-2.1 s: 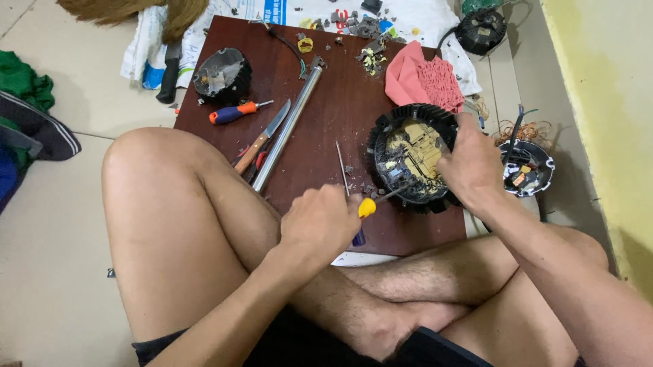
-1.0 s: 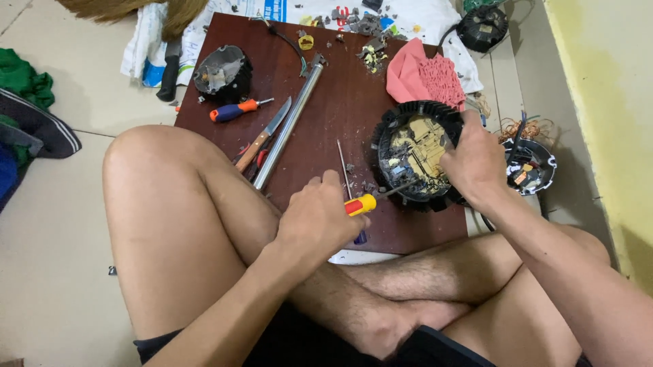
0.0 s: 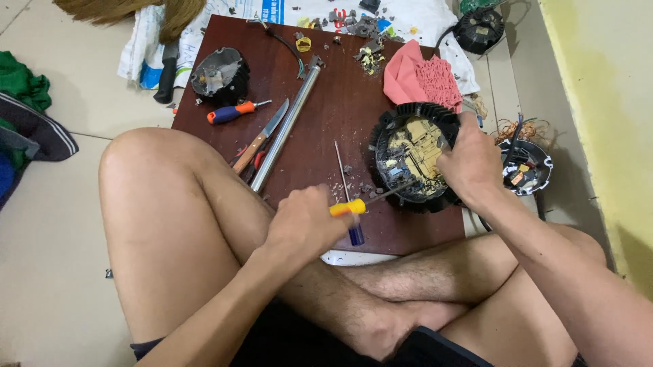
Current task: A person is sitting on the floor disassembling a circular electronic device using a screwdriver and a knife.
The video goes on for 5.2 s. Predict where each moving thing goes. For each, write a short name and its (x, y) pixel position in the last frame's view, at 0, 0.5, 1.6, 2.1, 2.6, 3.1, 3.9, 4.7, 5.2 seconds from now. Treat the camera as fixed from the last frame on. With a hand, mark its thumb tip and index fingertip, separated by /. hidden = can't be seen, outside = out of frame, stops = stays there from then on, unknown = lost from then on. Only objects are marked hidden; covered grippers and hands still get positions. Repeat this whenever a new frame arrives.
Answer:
yellow and red screwdriver: (357, 206) (358, 206) (313, 162) (313, 162) (313, 162) (313, 162) (313, 162) (319, 165) (288, 157)
large round black finned housing: (417, 156) (418, 157) (424, 167) (422, 167) (420, 167) (419, 171) (408, 176) (410, 171) (486, 132)
left hand: (351, 219)/(326, 213) (344, 204)/(336, 216) (350, 168)/(346, 159) (401, 196)/(402, 190) (405, 195)/(402, 193) (399, 198)/(399, 193) (234, 107)/(257, 112) (324, 196)/(318, 183) (309, 179)/(299, 177)
right hand: (446, 146)/(457, 126) (449, 149)/(461, 128) (459, 164)/(476, 149) (455, 164)/(473, 150) (452, 167)/(471, 154) (448, 168)/(466, 154) (444, 166)/(460, 157) (445, 168)/(460, 161) (518, 146)/(548, 140)

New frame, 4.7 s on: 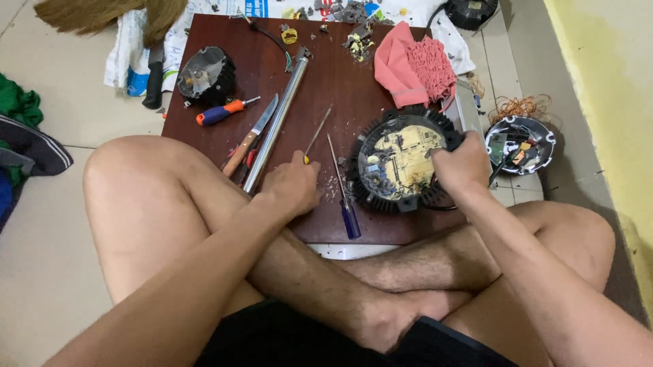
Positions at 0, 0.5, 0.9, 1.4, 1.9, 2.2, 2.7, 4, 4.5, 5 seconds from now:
yellow and red screwdriver: (305, 160) (272, 155) stops
thin blue-handled screwdriver: (342, 189) (342, 189) (345, 192) (357, 183) (345, 202) (351, 203) (380, 215) hidden hidden (389, 195)
large round black finned housing: (403, 159) (480, 112) (433, 151) (426, 152) (415, 160) (413, 158) (430, 147) (413, 163) (412, 156) (419, 159)
left hand: (316, 190)/(310, 177) (299, 174)/(290, 173) (347, 212)/(329, 207) (344, 189)/(348, 191) (332, 214)/(343, 207) (341, 210)/(356, 202) (377, 221)/(388, 210) (357, 194)/(362, 197) (416, 215)/(398, 210) (407, 226)/(395, 210)
right hand: (439, 153)/(455, 145) (514, 125)/(547, 117) (470, 146)/(487, 134) (466, 139)/(478, 130) (444, 140)/(463, 129) (439, 137)/(456, 129) (459, 129)/(475, 111) (431, 139)/(447, 127) (438, 137)/(458, 131) (448, 139)/(471, 136)

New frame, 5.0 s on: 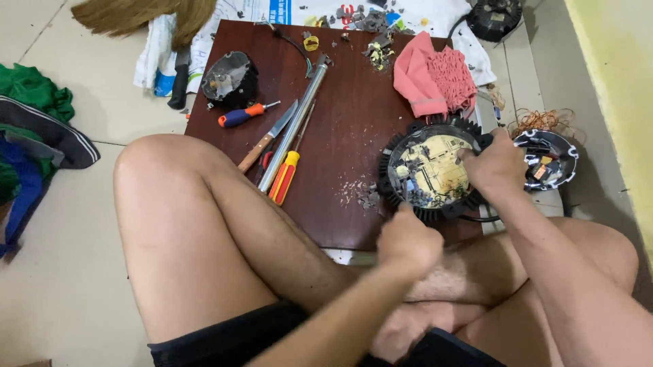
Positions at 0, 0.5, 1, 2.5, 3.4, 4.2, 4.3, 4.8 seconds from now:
thin blue-handled screwdriver: (405, 202) (423, 189) hidden (317, 155) (313, 156) (309, 163) stops
large round black finned housing: (435, 168) (437, 175) (428, 180) (443, 141) stops
wooden-handled knife: (269, 136) (269, 136) (269, 136) (269, 136) (269, 136) (257, 128) (270, 120) (374, 186)
small pale yellow component: (402, 171) (402, 171) hidden hidden hidden hidden hidden (396, 191)
left hand: (421, 234)/(410, 218) (435, 214)/(421, 196) (373, 216)/(375, 217) (307, 178)/(314, 158) (312, 180)/(317, 170) (258, 132)/(248, 132) (275, 123)/(267, 127) (374, 188)/(377, 186)
right hand: (464, 150)/(488, 147) (470, 170)/(491, 167) (447, 164)/(476, 154) (425, 114)/(427, 101) (362, 167)/(369, 165) (386, 178)/(388, 175) (390, 191)/(388, 193) (404, 203)/(398, 184)

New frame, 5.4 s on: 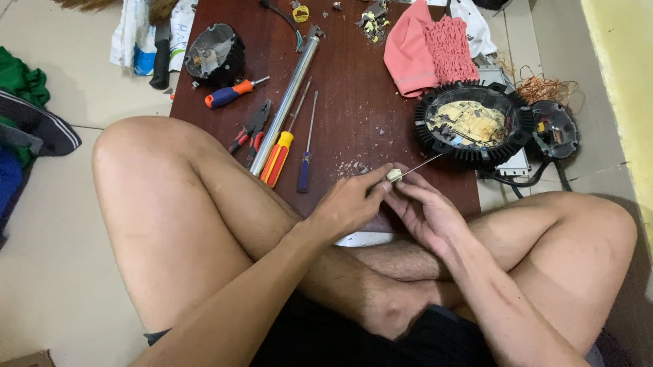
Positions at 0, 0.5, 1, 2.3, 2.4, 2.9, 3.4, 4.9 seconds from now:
wooden-handled knife: (386, 181) (386, 185) (385, 186) (384, 188) (384, 188) (378, 184) (377, 179) (361, 219)
left hand: (382, 187)/(389, 171) (387, 192)/(390, 172) (386, 194)/(395, 178) (388, 196)/(395, 177) (386, 197)/(392, 177) (384, 191)/(393, 177) (381, 184)/(384, 172) (378, 201)/(381, 218)
right hand: (400, 185)/(396, 165) (400, 185)/(394, 166) (398, 188)/(395, 170) (392, 190)/(393, 173) (393, 189)/(393, 171) (392, 185)/(391, 172) (395, 181)/(394, 167) (414, 178)/(408, 166)

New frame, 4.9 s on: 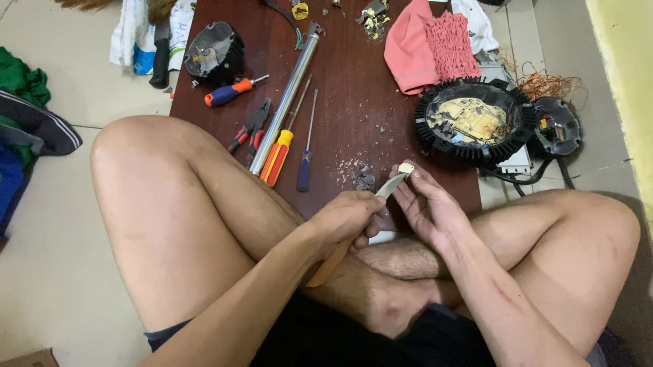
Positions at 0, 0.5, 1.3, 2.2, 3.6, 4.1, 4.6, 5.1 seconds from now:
wooden-handled knife: (362, 216) (362, 216) (361, 216) (361, 215) (353, 220) (354, 204) (387, 177) (378, 180)
small pale yellow component: (406, 168) (405, 168) (405, 169) (405, 170) (392, 180) (397, 173) stops
left hand: (379, 198)/(383, 214) (380, 198)/(382, 212) (378, 197)/(380, 212) (377, 198)/(380, 212) (374, 196)/(378, 206) (363, 173)/(374, 184) (386, 179)/(393, 179) (389, 185)/(393, 174)
right hand: (416, 174)/(410, 162) (415, 174)/(409, 162) (414, 173)/(410, 161) (415, 173)/(410, 161) (399, 180)/(393, 172) (407, 175)/(403, 167) (405, 175)/(401, 172) (403, 177)/(400, 175)

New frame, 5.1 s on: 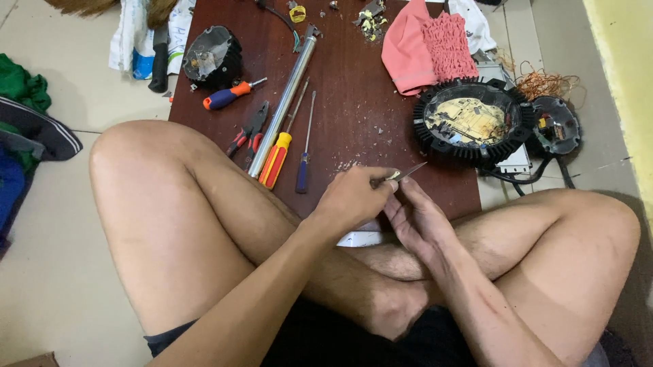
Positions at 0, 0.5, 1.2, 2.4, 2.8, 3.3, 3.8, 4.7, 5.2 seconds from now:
wooden-handled knife: (377, 182) (376, 183) (361, 171) (357, 202) (362, 203) (330, 177) (368, 223) (376, 224) (376, 221)
small pale yellow component: (394, 175) (394, 177) (394, 180) (389, 186) (391, 182) (398, 176) (410, 171) (406, 176) (404, 177)
left hand: (388, 188)/(392, 177) (387, 185)/(395, 176) (389, 178)/(375, 170) (371, 179)/(372, 187) (375, 171)/(373, 179) (350, 159)/(353, 166) (381, 195)/(378, 204) (381, 200)/(394, 216) (388, 199)/(394, 220)
right hand: (403, 180)/(400, 177) (404, 182)/(400, 178) (401, 179)/(396, 171) (394, 187)/(394, 175) (399, 183)/(396, 171) (408, 181)/(405, 167) (414, 178)/(416, 165) (404, 179)/(408, 171) (404, 181)/(406, 174)

